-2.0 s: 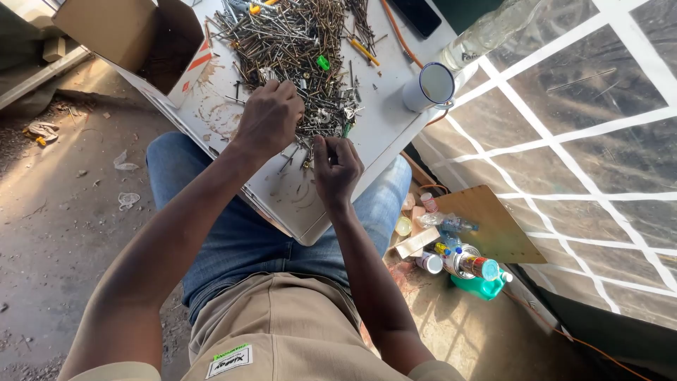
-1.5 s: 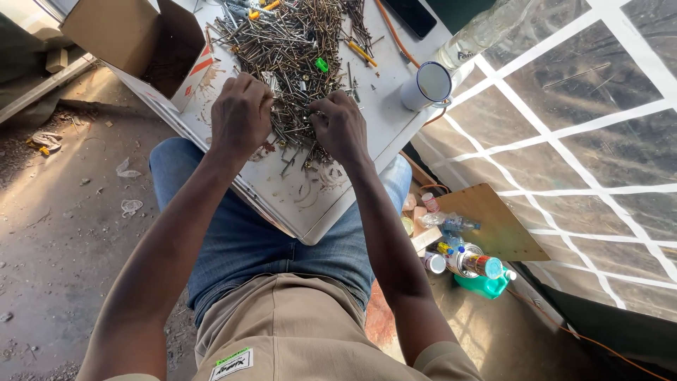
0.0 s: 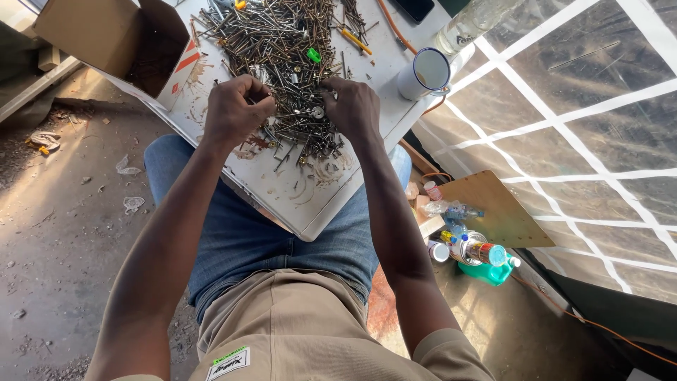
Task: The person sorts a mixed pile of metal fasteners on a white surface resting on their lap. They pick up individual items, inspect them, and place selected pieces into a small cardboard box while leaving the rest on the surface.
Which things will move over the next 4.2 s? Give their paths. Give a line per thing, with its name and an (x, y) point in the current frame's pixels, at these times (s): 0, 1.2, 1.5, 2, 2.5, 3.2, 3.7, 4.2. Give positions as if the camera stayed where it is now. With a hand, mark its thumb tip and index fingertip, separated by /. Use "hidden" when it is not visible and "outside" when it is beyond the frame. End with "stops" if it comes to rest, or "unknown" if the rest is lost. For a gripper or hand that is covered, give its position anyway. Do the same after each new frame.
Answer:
left hand: (270, 100)/(270, 99) (216, 99)/(221, 97) (212, 116)/(221, 117) (213, 120)/(222, 122) stops
right hand: (323, 94)/(319, 86) (291, 112)/(285, 104) (314, 83)/(313, 89) (276, 105)/(277, 101) (274, 98)/(283, 99) (302, 81)/(299, 83) (283, 103)/(286, 103) (278, 101)/(283, 99)

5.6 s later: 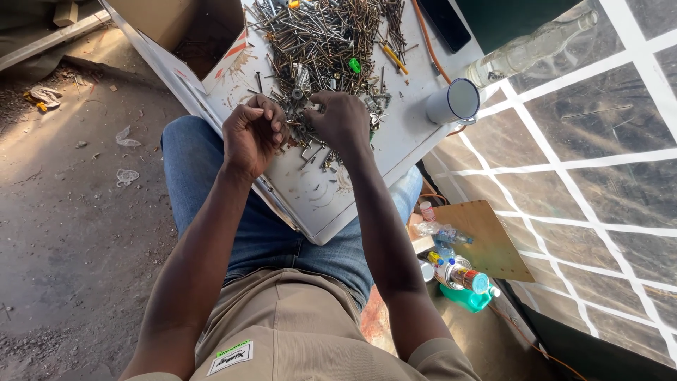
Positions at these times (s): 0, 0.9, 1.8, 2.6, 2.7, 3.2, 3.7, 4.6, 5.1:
small open cardboard box: (189, 29) (189, 29) (189, 29) (189, 29) (189, 29) (189, 29) (189, 29) (189, 29) (185, 5)
handful of dark screws: hidden hidden hidden hidden hidden hidden (305, 137) (269, 122) hidden
left hand: (260, 112)/(268, 115) (258, 115)/(266, 117) (259, 113)/(267, 116) (258, 114)/(266, 116) (258, 115)/(267, 118) (257, 112)/(264, 116) (260, 105)/(264, 113) (224, 105)/(180, 91) (214, 69)/(135, 33)
right hand: (304, 114)/(307, 102) (310, 120)/(309, 121) (299, 99)/(299, 95) (298, 106)/(304, 110) (300, 108)/(305, 113) (323, 96)/(319, 96) (320, 107)/(315, 125) (257, 87)/(260, 104) (169, 34)/(170, 5)

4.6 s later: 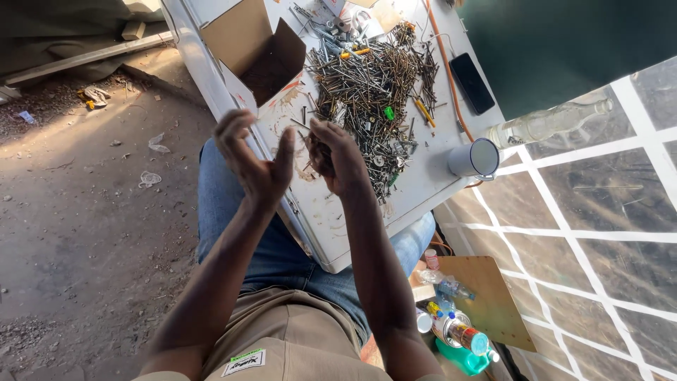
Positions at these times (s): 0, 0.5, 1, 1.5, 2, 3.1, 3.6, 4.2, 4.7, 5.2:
small open cardboard box: (255, 60) (263, 46) (274, 64) stops
left hand: (289, 132)/(256, 115) (278, 100)/(221, 63) (272, 110)/(259, 99) (350, 170)/(351, 167) (343, 172)/(341, 171) (348, 162)/(356, 157) (356, 160)/(359, 158) (359, 163)/(364, 156) (353, 153)/(356, 153) (356, 159)/(359, 158)
right hand: (312, 121)/(311, 135) (249, 68)/(253, 45) (378, 168)/(378, 163) (357, 182)/(357, 178) (392, 194)/(392, 191) (367, 191)/(366, 186) (405, 190)/(393, 193) (389, 169)/(393, 166) (384, 171)/(385, 169) (427, 186)/(417, 191)

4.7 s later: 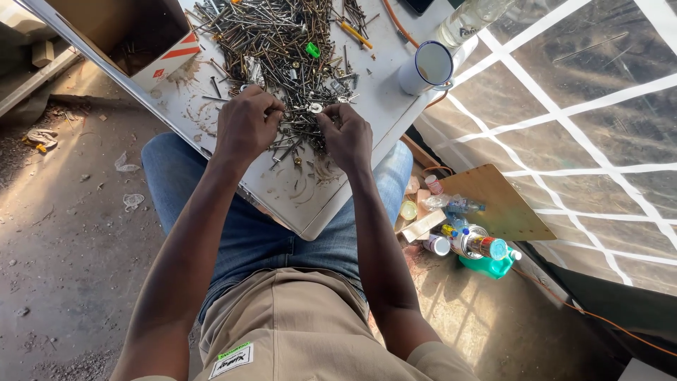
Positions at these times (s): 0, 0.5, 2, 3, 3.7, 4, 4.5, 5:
small green plastic piece: (313, 50) (313, 50) (313, 50) (313, 50) (313, 50) (313, 50) (306, 53) (303, 82)
left hand: (279, 111)/(282, 110) (286, 117)/(290, 114) (311, 147)/(311, 140) (235, 137)/(246, 162) (237, 134)/(253, 159) stops
right hand: (320, 119)/(322, 117) (366, 120)/(357, 130) (340, 136)/(327, 150) (339, 74)/(334, 50) (325, 78)/(323, 72) (343, 56)/(346, 52) (297, 68)/(313, 69) (311, 64)/(314, 65)

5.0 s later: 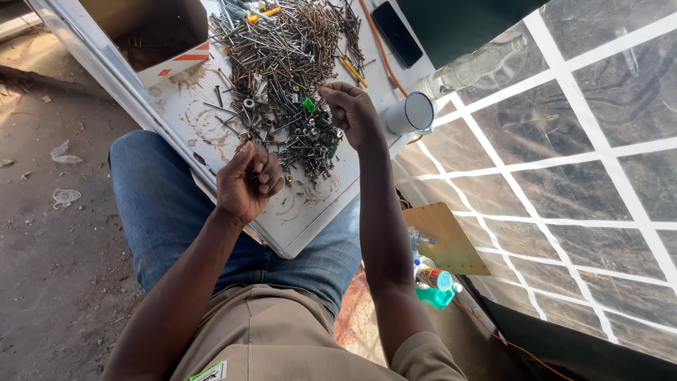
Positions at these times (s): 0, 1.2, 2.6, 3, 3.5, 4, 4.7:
left hand: (247, 144)/(257, 170) (258, 149)/(264, 153) (260, 158)/(261, 161) (260, 159)/(262, 161) (261, 159)/(262, 161) (260, 159)/(262, 161) (234, 139)/(260, 135)
right hand: (321, 91)/(322, 92) (329, 123)/(320, 125) (357, 73)/(346, 80) (320, 74)/(324, 62) (310, 90)/(316, 84) (319, 84)/(320, 95) (288, 127)/(288, 139)

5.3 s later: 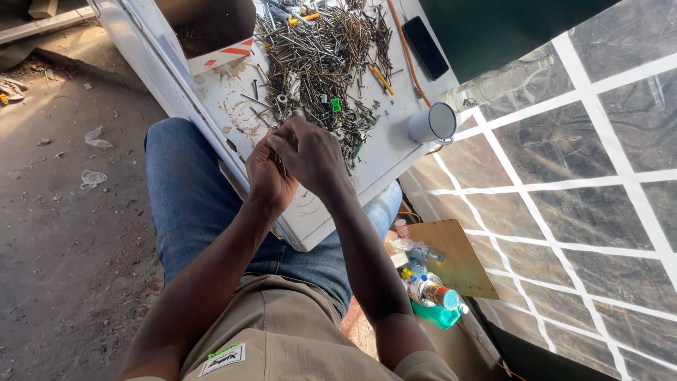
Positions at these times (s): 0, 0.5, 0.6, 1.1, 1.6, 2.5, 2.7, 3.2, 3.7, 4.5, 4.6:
small green plastic piece: (335, 105) (335, 105) (335, 105) (335, 105) (335, 105) hidden hidden (331, 117) (306, 132) hidden hidden
handful of dark screws: (278, 163) (274, 147) (274, 127) hidden hidden hidden hidden hidden hidden hidden hidden
handful of dark screws: hidden hidden hidden hidden hidden hidden hidden (325, 87) (341, 105) (278, 133) (279, 133)
left hand: (266, 137)/(282, 134) (266, 120)/(282, 132) (270, 99)/(284, 111) (235, 18)/(219, 7) (313, 98)/(312, 97) (286, 132)/(291, 116) (284, 141)/(290, 131) (289, 138)/(292, 129) (290, 140)/(293, 130) (256, 115)/(281, 111) (255, 117)/(281, 113)
right hand: (274, 139)/(279, 136) (344, 141)/(345, 140) (345, 147)/(345, 148) (331, 151)/(330, 157) (340, 149)/(337, 157) (331, 81)/(334, 69) (321, 89)/(328, 76) (318, 92)/(323, 91) (338, 87)/(336, 88) (284, 119)/(275, 118) (288, 117)/(277, 118)

